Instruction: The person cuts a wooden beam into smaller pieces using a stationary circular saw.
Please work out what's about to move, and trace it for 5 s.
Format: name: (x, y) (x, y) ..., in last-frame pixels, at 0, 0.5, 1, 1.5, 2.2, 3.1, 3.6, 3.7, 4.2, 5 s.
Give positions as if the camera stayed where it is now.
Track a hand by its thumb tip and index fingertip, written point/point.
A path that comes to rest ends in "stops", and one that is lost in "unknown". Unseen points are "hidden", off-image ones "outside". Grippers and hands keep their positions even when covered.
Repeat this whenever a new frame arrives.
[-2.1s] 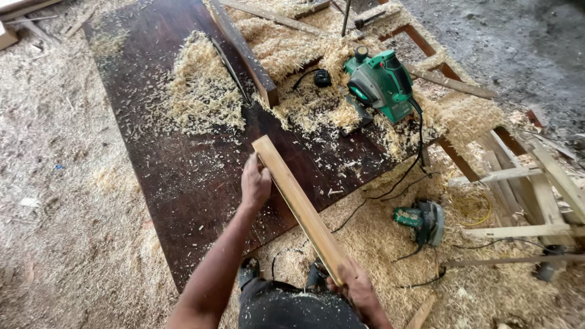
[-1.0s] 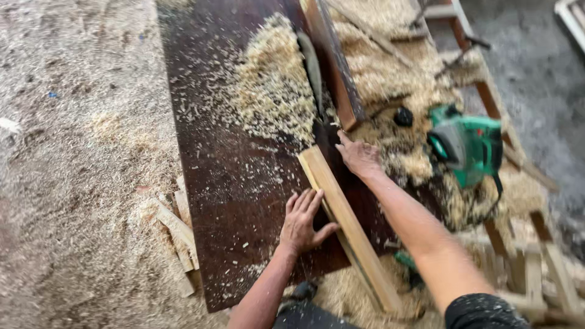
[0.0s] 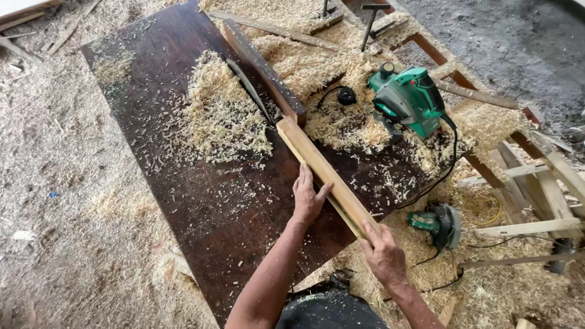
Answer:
yellowish wooden beam: (329, 180) (317, 176) (316, 175) (315, 171) (312, 162) (307, 145) (302, 137) (302, 137) (288, 125) (286, 125)
left hand: (331, 185)/(302, 164) (321, 181)/(292, 161) (320, 179)/(291, 159) (319, 176)/(291, 158) (317, 165)/(289, 149) (336, 178)/(311, 161) (331, 168)/(307, 153) (330, 166)/(306, 151) (333, 196)/(313, 167) (329, 183)/(305, 157)
right hand: (362, 240)/(367, 221) (350, 235)/(355, 216) (351, 235)/(354, 215) (351, 232)/(353, 212) (344, 217)/(349, 200) (342, 200)/(344, 182) (338, 188)/(340, 172) (336, 185)/(339, 170) (326, 171)/(333, 160) (342, 177)/(318, 148)

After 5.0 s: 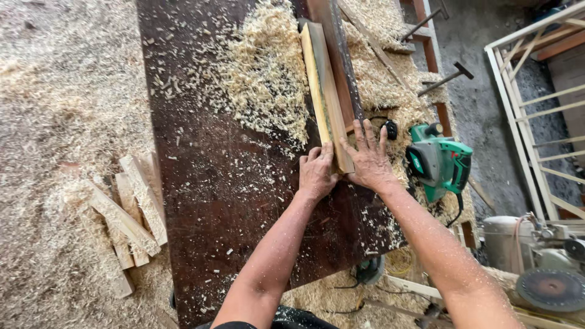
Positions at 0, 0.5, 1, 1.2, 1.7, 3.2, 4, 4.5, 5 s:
yellowish wooden beam: (326, 97) (327, 88) (327, 74) (326, 71) (321, 60) outside (195, 65) (360, 146) (335, 194)
left hand: (335, 177)/(327, 140) (333, 169)/(327, 133) (297, 140)/(262, 103) (204, 111)/(148, 84) (175, 109)/(154, 115) (178, 117)/(153, 119) (224, 127)/(193, 82) (376, 191)/(343, 113) (325, 196)/(304, 167)
right hand: (347, 177)/(342, 138) (348, 167)/(346, 136) (348, 150)/(347, 114) (348, 144)/(346, 108) (338, 129)/(340, 93) outside (257, 129)/(242, 108) (419, 304)/(509, 247) (324, 278)/(352, 251)

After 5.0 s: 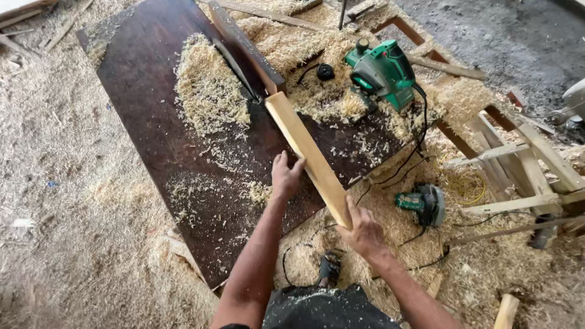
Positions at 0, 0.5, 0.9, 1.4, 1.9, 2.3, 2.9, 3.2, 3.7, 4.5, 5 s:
yellowish wooden beam: (310, 160) (309, 164) (306, 159) (304, 153) (302, 148) (295, 143) (295, 135) (293, 135) (292, 135) stops
left hand: (303, 165)/(278, 154) (300, 158)/(285, 143) (302, 154)/(282, 139) (300, 149)/(281, 135) (296, 144)/(278, 131) (291, 140)/(274, 129) (314, 161)/(297, 145) (311, 162)/(294, 146) (311, 162)/(294, 146) (305, 164)/(287, 148) (299, 160)/(284, 145)
right hand: (339, 229)/(351, 197) (342, 220)/(343, 199) (338, 211)/(340, 191) (337, 208)/(337, 189) (332, 200)/(334, 183) (329, 195)/(331, 178) (330, 184)/(333, 167) (330, 184)/(334, 167) (327, 185)/(330, 167) (323, 177)/(325, 154) (337, 194)/(336, 177)

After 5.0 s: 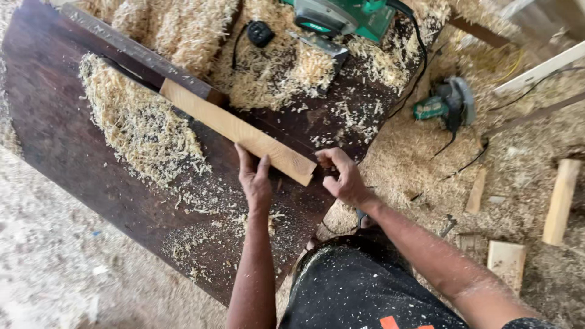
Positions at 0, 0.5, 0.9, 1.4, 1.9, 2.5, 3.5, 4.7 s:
yellowish wooden beam: (238, 132) (248, 130) (262, 132) (252, 119) (237, 112) (234, 111) (211, 87) (175, 86)
left hand: (265, 156)/(240, 141) (259, 158)/(236, 140) (268, 158)/(246, 138) (267, 149)/(244, 131) (267, 134)/(238, 121) (270, 139)/(239, 126) (248, 114)/(219, 102) (255, 128)/(230, 121)
right hand: (326, 177)/(318, 156) (329, 179)/(322, 165) (334, 185)/(327, 173) (325, 176)/(324, 163) (299, 169)/(296, 143) (300, 160)/(300, 137) (277, 133)/(275, 111) (257, 114)/(230, 101)

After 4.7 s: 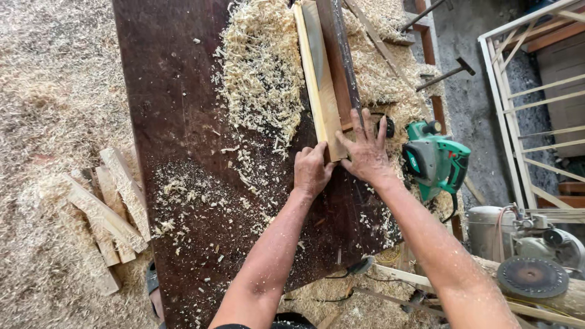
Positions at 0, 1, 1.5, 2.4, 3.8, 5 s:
yellowish wooden beam: (320, 80) (319, 65) (315, 46) outside outside outside
left hand: (333, 165)/(325, 143) (157, 113)/(99, 98) (159, 108)/(108, 97) (160, 98)/(119, 83) (181, 87)/(147, 75) (164, 278)/(157, 274)
right hand: (342, 158)/(339, 132) (345, 124)/(331, 101) (327, 110)/(324, 77) (329, 52)/(316, 32) outside outside

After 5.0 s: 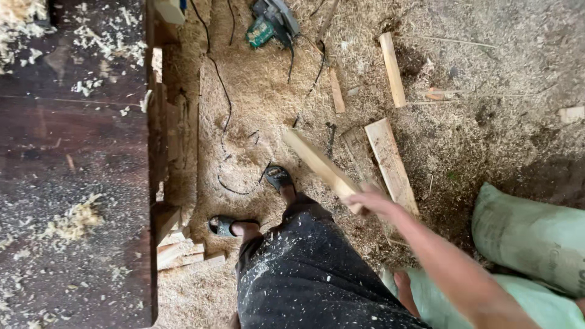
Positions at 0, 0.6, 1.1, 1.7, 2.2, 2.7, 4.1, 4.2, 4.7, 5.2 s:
yellowish wooden beam: (322, 167) (321, 123) (294, 116) stops
pale wooden beam: (175, 251) (175, 251) (175, 251) (175, 251) (196, 190) (207, 201) (193, 140) (192, 135) (207, 101) (191, 82)
left hand: (125, 257)/(133, 255) (182, 296)/(183, 297) (216, 285)/(219, 279) (206, 250)/(211, 248) (186, 217)/(192, 222) (171, 250)/(174, 249) (141, 219)/(114, 217) (142, 212)/(111, 204) (126, 201)/(64, 216) (31, 158)/(22, 165)
right hand: (345, 203)/(349, 193) (338, 143)/(345, 134) (288, 143)/(289, 132) (101, 258)/(44, 254) (104, 265)/(45, 260) unknown

